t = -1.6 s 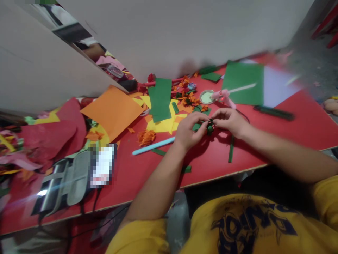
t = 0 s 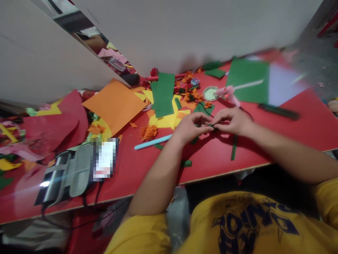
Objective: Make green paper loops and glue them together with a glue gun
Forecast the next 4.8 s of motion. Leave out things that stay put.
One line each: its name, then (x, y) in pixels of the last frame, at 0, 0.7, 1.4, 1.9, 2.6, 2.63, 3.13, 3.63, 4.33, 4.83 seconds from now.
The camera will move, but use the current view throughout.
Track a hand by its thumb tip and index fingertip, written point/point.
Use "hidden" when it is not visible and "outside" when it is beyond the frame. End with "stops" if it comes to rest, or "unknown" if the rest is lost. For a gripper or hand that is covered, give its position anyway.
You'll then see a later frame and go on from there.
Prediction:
green paper loop cluster: (212, 127) (214, 127) (215, 125) (214, 123) (215, 123) (215, 122) (215, 122) (214, 120) (210, 115) (207, 114)
pink glue gun: (227, 93) (227, 93) (227, 93) (227, 93) (227, 93) (227, 93) (227, 93) (227, 93) (233, 89) (236, 99)
left hand: (215, 131)/(210, 123) (215, 126)/(211, 124) (215, 121)/(215, 120) (215, 123)/(212, 118) (215, 122)/(211, 118) (216, 122)/(211, 118) (216, 120)/(216, 113) (215, 118)/(214, 113) (210, 114)/(209, 109) (208, 112)/(207, 107)
right hand: (214, 127)/(213, 126) (215, 126)/(212, 126) (213, 123)/(217, 119) (212, 122)/(215, 119) (211, 121)/(216, 116) (212, 120)/(216, 115) (213, 118)/(219, 112) unknown

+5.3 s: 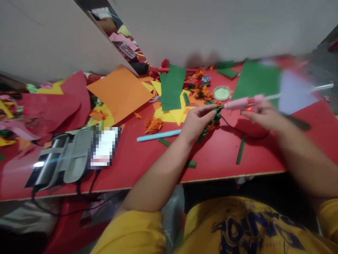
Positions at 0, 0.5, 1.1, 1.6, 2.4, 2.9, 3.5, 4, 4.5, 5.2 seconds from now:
green paper loop cluster: (217, 114) (217, 111) (218, 111) (217, 111) (218, 113) (219, 115) (222, 117) (224, 121) (223, 122) (222, 124)
pink glue gun: (249, 103) (246, 104) (246, 105) (246, 106) (253, 89) (249, 91) (242, 94) stops
left hand: (220, 112)/(218, 106) (218, 112)/(218, 105) (218, 112)/(218, 105) (216, 111)/(217, 105) (216, 110)/(216, 103) (217, 112)/(216, 106) (220, 115)/(219, 109) (224, 119)/(222, 112) (222, 119)/(222, 114) (224, 121)/(222, 117)

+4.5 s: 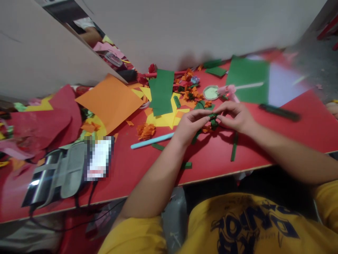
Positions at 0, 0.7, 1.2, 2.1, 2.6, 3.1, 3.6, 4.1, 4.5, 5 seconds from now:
right hand: (216, 118)/(213, 115) (216, 119)/(212, 119) (217, 118)/(214, 118) (216, 119)/(213, 119) (217, 119)/(218, 117) (216, 119)/(218, 113) (216, 120)/(218, 112) (216, 118)/(221, 110) (217, 118)/(219, 113) (216, 121)/(218, 115)

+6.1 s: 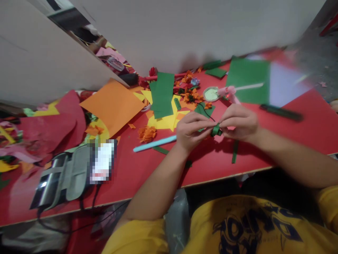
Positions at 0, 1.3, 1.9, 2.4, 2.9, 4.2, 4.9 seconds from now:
left hand: (214, 126)/(219, 125) (214, 125)/(216, 126) (210, 122)/(208, 121) (213, 126)/(214, 125) (214, 127)/(216, 127) (216, 126)/(215, 126) (216, 127)/(218, 127)
right hand: (218, 128)/(218, 132) (224, 111)/(227, 115) (224, 114)/(225, 114) (222, 119)/(220, 117) (236, 103)/(234, 106) (220, 124)/(221, 126) (223, 124)/(221, 127)

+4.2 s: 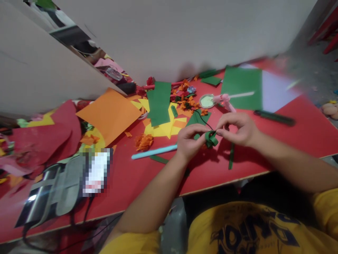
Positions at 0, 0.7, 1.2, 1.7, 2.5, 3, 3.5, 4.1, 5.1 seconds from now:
green paper loop cluster: (211, 139) (214, 139) (213, 140) (213, 138) (212, 138) (210, 136) (209, 134) (200, 125) (202, 127)
pink glue gun: (222, 100) (222, 100) (222, 100) (222, 100) (222, 100) (223, 100) (234, 90) (234, 105) (230, 112)
left hand: (211, 133)/(210, 132) (212, 134)/(213, 134) (212, 133)/(212, 134) (210, 132)/(213, 131) (210, 132)/(212, 132) (207, 130)/(209, 128) (208, 128)/(207, 126) (198, 119)/(197, 117) (201, 121)/(199, 119)
right hand: (215, 131)/(215, 133) (217, 131)/(215, 134) (217, 133)/(215, 133) (218, 130)/(221, 134) (218, 129)/(225, 133) (218, 112)/(223, 110) (227, 95)/(231, 99) (233, 112)/(226, 115) (226, 122)/(220, 118)

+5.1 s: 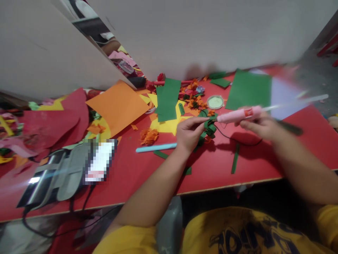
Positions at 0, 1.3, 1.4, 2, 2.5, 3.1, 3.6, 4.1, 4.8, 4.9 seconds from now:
green paper loop cluster: (210, 128) (209, 128) (209, 128) (207, 128) (209, 129) (212, 134) (218, 138) stops
pink glue gun: (242, 115) (240, 129) (240, 128) (249, 107) (232, 106) stops
left hand: (209, 121)/(207, 119) (207, 122)/(206, 121) (207, 122)/(206, 121) (205, 122)/(203, 120) (208, 124)/(205, 122) (213, 129)/(211, 129) (220, 135)/(218, 133) (217, 134)/(217, 133) stops
right hand: (235, 125)/(229, 120) (238, 136)/(233, 130) (237, 136)/(233, 130) (241, 111)/(241, 111) (226, 110)/(222, 109) (232, 119)/(246, 127) (219, 134)/(218, 134) (224, 130)/(222, 126) (226, 128)/(223, 130) (232, 122)/(229, 124)

